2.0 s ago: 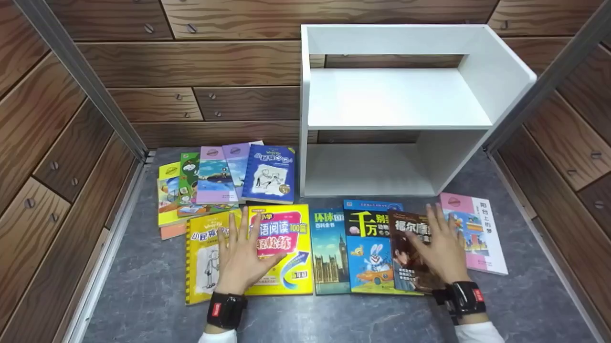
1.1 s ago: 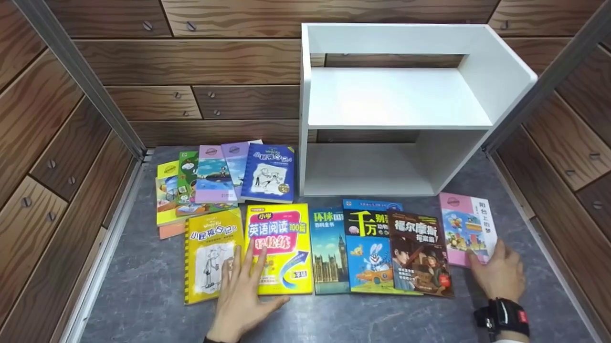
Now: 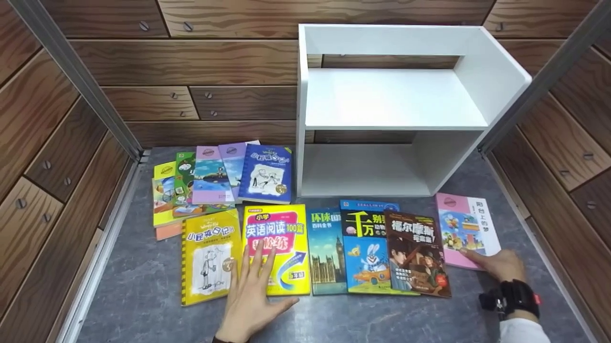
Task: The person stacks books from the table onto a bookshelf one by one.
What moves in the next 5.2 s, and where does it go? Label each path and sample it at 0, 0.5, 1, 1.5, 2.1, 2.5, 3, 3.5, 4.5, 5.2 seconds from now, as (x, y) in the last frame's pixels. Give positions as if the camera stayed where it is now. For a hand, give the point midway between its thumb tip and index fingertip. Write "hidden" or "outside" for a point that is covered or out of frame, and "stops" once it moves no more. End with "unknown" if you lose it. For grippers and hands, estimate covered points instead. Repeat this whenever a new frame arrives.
pink and white book: (468, 232) (474, 227) (496, 230) (456, 229) (381, 233) (356, 244) (353, 242) (358, 211) (386, 164) (392, 122)
right hand: (483, 259) (495, 245) (518, 252) (480, 251) (416, 243) (392, 244) (393, 231) (423, 218) (429, 184) (431, 136)

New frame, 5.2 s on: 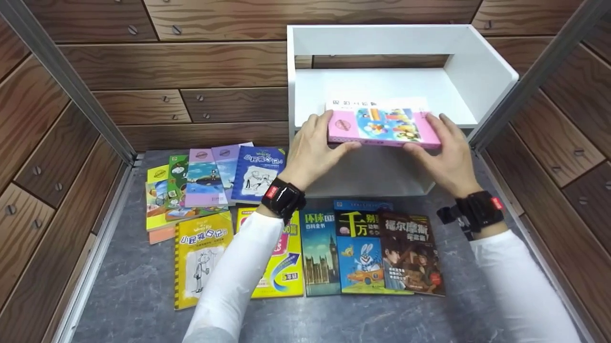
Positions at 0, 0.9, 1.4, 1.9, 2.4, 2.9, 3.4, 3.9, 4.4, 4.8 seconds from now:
pink and white book: (381, 121) (372, 100) stops
left hand: (353, 134) (351, 119) (349, 117) (350, 118) (345, 115) (339, 135) (326, 174) (343, 234) (351, 247) (354, 243)
right hand: (421, 135) (412, 114) (411, 112) (412, 112) (420, 111) (425, 132) (430, 185) (410, 229) (400, 248) (397, 250)

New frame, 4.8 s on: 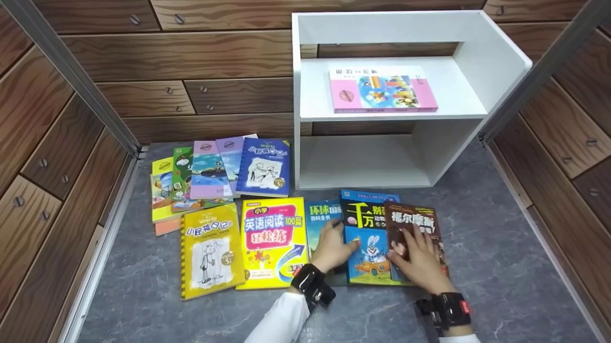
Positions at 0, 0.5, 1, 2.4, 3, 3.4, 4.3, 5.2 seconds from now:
blue book with cartoon rabbit: (372, 237) (374, 235) (369, 229) (367, 193) (368, 195) (372, 195) (363, 211) (364, 183)
left hand: (359, 235) (360, 233) (353, 221) (348, 212) (361, 215) (343, 203) (327, 197) (336, 182)
right hand: (402, 242) (403, 241) (412, 233) (418, 218) (421, 214) (437, 204) (419, 203) (398, 203)

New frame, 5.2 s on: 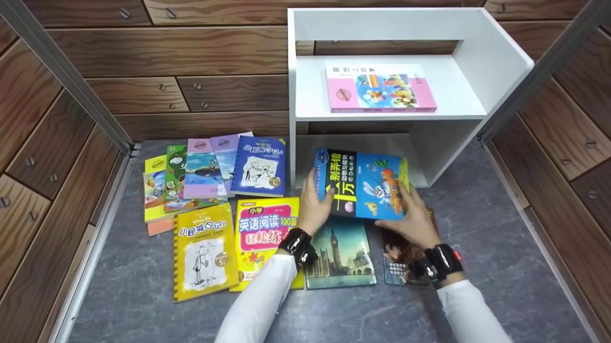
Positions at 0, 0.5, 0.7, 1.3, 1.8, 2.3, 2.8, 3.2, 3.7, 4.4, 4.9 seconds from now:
blue book with cartoon rabbit: (361, 184) (362, 173) (361, 174) (358, 170) (358, 162) stops
left hand: (332, 182) (344, 188) (343, 188) (344, 186) (338, 184) (336, 183) (334, 185) (335, 183) (334, 191) (319, 227) (307, 252)
right hand: (394, 204) (396, 189) (394, 187) (390, 184) (388, 181) (388, 180) (388, 178) (388, 177) (406, 182) (418, 226) (429, 253)

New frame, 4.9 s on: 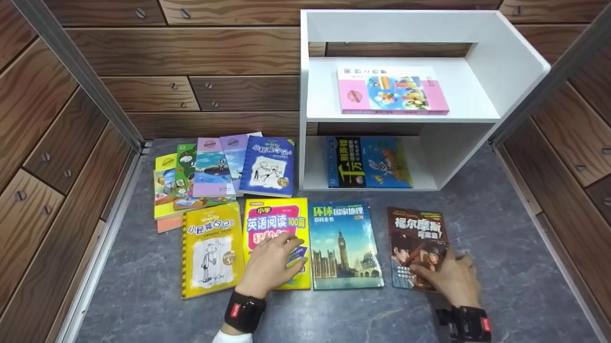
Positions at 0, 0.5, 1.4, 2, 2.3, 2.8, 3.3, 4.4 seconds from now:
brown Sherlock Holmes book: (419, 249) (420, 249) (426, 240) (363, 235) (347, 247) (339, 252) (339, 233) (349, 206)
left hand: (314, 253) (317, 259) (318, 252) (322, 227) (319, 214) (324, 212) (308, 202) (316, 204)
right hand: (437, 257) (436, 260) (454, 238) (391, 227) (372, 234) (359, 236) (387, 216) (388, 226)

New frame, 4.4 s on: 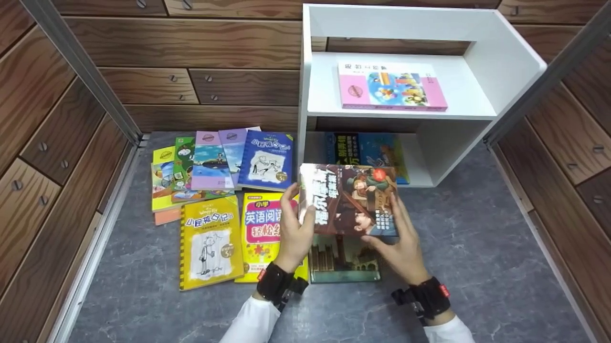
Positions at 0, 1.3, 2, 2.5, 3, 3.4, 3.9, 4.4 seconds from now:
brown Sherlock Holmes book: (348, 199) (403, 117) (394, 89) (391, 87) (392, 85) stops
left hand: (315, 198) (369, 133) (364, 106) (362, 106) (365, 103) stops
right hand: (385, 220) (442, 137) (431, 107) stops

